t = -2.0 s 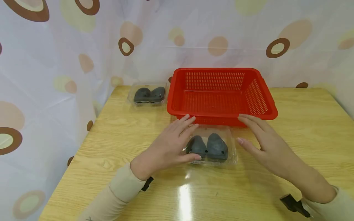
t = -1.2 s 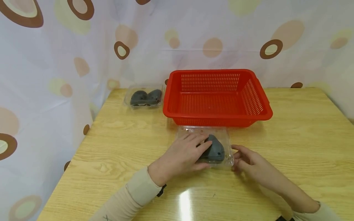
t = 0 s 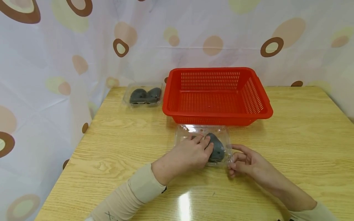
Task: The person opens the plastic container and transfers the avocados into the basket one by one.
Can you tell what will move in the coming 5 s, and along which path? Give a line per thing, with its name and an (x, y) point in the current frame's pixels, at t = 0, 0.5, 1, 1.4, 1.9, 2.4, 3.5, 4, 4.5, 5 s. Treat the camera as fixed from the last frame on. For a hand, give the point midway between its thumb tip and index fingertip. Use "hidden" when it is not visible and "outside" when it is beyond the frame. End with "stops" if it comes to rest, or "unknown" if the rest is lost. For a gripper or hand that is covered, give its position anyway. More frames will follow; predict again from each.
dark green avocado: (214, 148) (214, 148) (214, 148) (214, 148) (214, 148) (214, 148) (212, 154) (210, 153) (210, 154) (216, 153)
left hand: (212, 147) (211, 146) (210, 146) (213, 140) (213, 137) (207, 137) (196, 150) stops
right hand: (230, 153) (229, 152) (230, 152) (230, 153) (231, 154) (232, 156) (206, 152) (204, 152) (206, 150) (212, 149)

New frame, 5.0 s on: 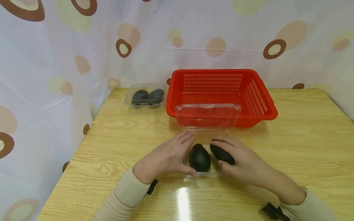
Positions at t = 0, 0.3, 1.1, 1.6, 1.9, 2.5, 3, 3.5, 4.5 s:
dark green avocado: (223, 154) (230, 153) (255, 143) (266, 122) (263, 111) (247, 101) (240, 107) (237, 111) (239, 112)
right hand: (217, 150) (223, 150) (245, 141) (255, 119) (254, 109) (240, 100) (233, 107) (232, 111) (250, 101)

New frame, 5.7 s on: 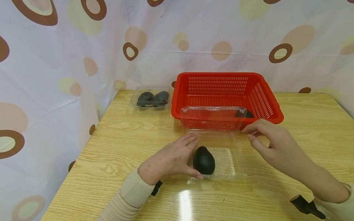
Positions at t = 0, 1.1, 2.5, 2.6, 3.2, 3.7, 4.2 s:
dark green avocado: (204, 161) (204, 161) (209, 161) (209, 161) (209, 160) (211, 158) (222, 155)
right hand: (246, 136) (212, 159) (204, 158) (203, 158) (202, 158) (206, 156) (215, 152)

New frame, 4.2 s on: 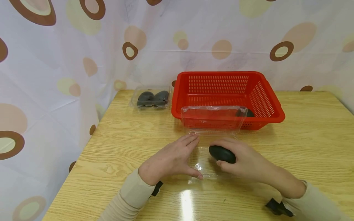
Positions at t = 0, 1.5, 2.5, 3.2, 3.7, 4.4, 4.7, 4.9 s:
dark green avocado: (222, 155) (265, 130) (251, 105) (240, 104) (236, 109) (232, 112) (228, 113) (227, 113)
right hand: (216, 152) (254, 129) (243, 104) (233, 103) (228, 109) (229, 110) (229, 109) (233, 108)

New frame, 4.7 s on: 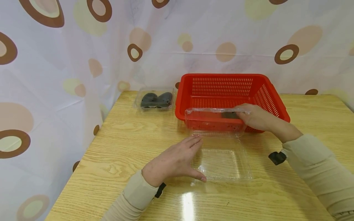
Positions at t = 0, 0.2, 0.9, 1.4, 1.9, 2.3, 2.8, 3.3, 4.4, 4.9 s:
clear plastic clamshell container: (219, 149) (219, 149) hidden hidden hidden (218, 149) (218, 149) (229, 149) (263, 151) (283, 154)
right hand: (233, 111) (237, 111) (253, 110) (256, 126) (243, 147) (230, 158) (231, 158) (240, 159) (262, 152) (281, 154)

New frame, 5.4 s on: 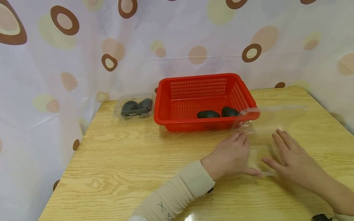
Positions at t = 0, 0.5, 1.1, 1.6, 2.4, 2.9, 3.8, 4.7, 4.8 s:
clear plastic clamshell container: (267, 144) (283, 143) (291, 139) (290, 138) (288, 135) stops
left hand: (256, 157) (267, 155) (276, 150) (275, 149) (254, 138) (223, 132) unknown
right hand: (269, 145) (284, 142) (295, 140) (295, 141) (292, 126) (260, 129) (217, 134) (168, 149) (163, 149)

